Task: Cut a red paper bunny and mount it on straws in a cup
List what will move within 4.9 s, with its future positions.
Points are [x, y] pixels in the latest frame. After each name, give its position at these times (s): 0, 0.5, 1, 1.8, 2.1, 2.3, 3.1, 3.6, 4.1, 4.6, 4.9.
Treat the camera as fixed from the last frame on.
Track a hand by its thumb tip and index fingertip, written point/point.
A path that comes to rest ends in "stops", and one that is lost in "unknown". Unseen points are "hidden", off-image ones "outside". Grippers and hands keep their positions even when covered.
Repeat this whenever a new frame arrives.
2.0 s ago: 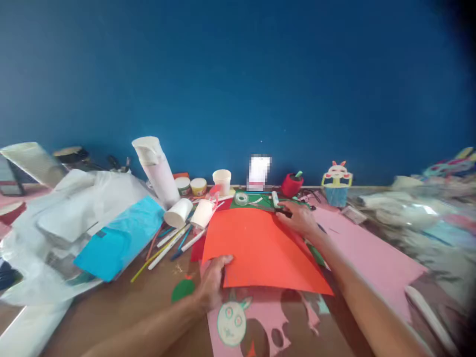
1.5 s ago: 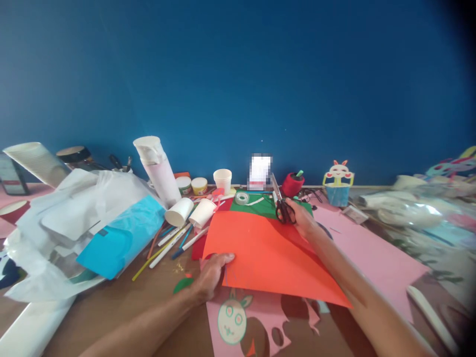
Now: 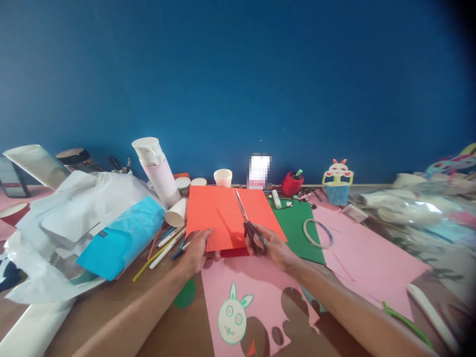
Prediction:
red paper sheet: [231, 218] [233, 218] [231, 218] [229, 225] [227, 226] [226, 226] [224, 225] stops
black-handled scissors: [248, 224] [247, 270] [245, 293] [242, 279] stops
left hand: [214, 229]/[218, 247] [216, 231]/[219, 246] [220, 234]/[216, 246] [230, 244]/[233, 264] [229, 249]/[233, 271] [229, 250]/[234, 270] [227, 250]/[235, 274] [226, 254]/[234, 275] [227, 254]/[234, 277] stops
right hand: [255, 237]/[246, 229] [258, 277]/[242, 284] [248, 291]/[230, 307] [244, 279]/[228, 289] [243, 280]/[226, 293] [244, 282]/[225, 295] [243, 282]/[227, 294] [242, 283]/[225, 293] [242, 284]/[226, 294] [245, 283]/[228, 297] [245, 285]/[230, 295]

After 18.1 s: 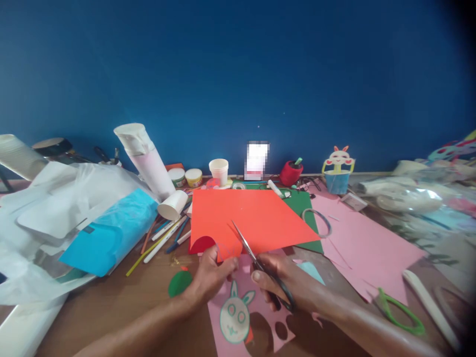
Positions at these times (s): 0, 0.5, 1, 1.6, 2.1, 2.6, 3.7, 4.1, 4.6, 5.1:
red paper sheet: [245, 221] [243, 225] [245, 229] [253, 228] [255, 228] [256, 226] [260, 224] [263, 224] [278, 218] [258, 221]
left hand: [238, 258]/[233, 264] [242, 261]/[244, 255] [229, 256]/[229, 269] [233, 256]/[236, 260] [234, 246]/[237, 256] [233, 247]/[237, 255] [235, 250]/[236, 256] [235, 251]/[235, 255] [239, 254]/[237, 260] [235, 247]/[239, 251]
right hand: [253, 274]/[254, 279] [254, 274]/[252, 294] [253, 282]/[255, 296] [253, 272]/[253, 284] [250, 277]/[254, 284] [254, 272]/[253, 284] [254, 272]/[252, 284] [252, 274]/[252, 284] [259, 293]/[266, 293] [255, 282]/[263, 291]

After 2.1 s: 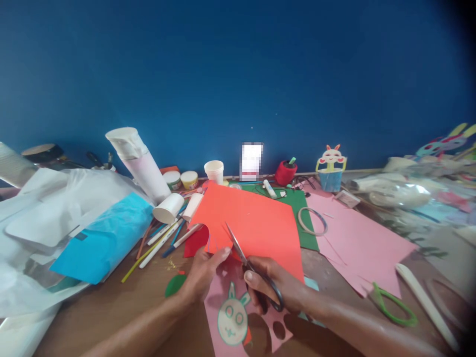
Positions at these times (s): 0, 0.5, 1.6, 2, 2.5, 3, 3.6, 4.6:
red paper sheet: [250, 228] [251, 227] [255, 224] [258, 224] [273, 218] [253, 222] [262, 228] [259, 238]
black-handled scissors: [246, 264] [246, 266] [246, 265] [246, 265] [255, 273] [252, 265] [249, 280] [241, 257]
left hand: [229, 248]/[233, 257] [229, 248]/[233, 256] [231, 251]/[233, 257] [231, 252]/[232, 256] [234, 256]/[233, 261] [231, 248]/[235, 252] [226, 251]/[227, 253] [226, 238]/[230, 234]
right hand: [246, 277]/[250, 285] [249, 273]/[249, 285] [249, 273]/[248, 285] [247, 274]/[249, 285] [254, 293]/[262, 293] [249, 282]/[258, 292] [250, 307]/[249, 308] [245, 257]/[241, 275]

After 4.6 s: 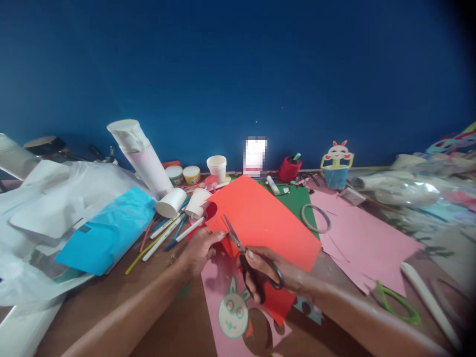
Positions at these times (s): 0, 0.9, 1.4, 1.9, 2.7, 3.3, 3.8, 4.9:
red paper sheet: [262, 234] [264, 231] [271, 224] [267, 251] [268, 244] [269, 244] [269, 242] [268, 241]
black-handled scissors: [244, 252] [248, 250] [252, 253] [246, 259] [254, 253] stops
left hand: [228, 233]/[232, 230] [228, 239]/[229, 239] [233, 242]/[231, 248] [229, 244]/[230, 244] [231, 243]/[228, 245] [231, 245]/[230, 244] [232, 245]/[229, 248] [228, 245]/[226, 246]
right hand: [249, 252]/[244, 270] [254, 251]/[248, 268] [254, 263]/[261, 276] [250, 268]/[250, 288] [259, 261]/[269, 276] [261, 258]/[269, 278] [260, 263]/[272, 277] [259, 264]/[267, 276]

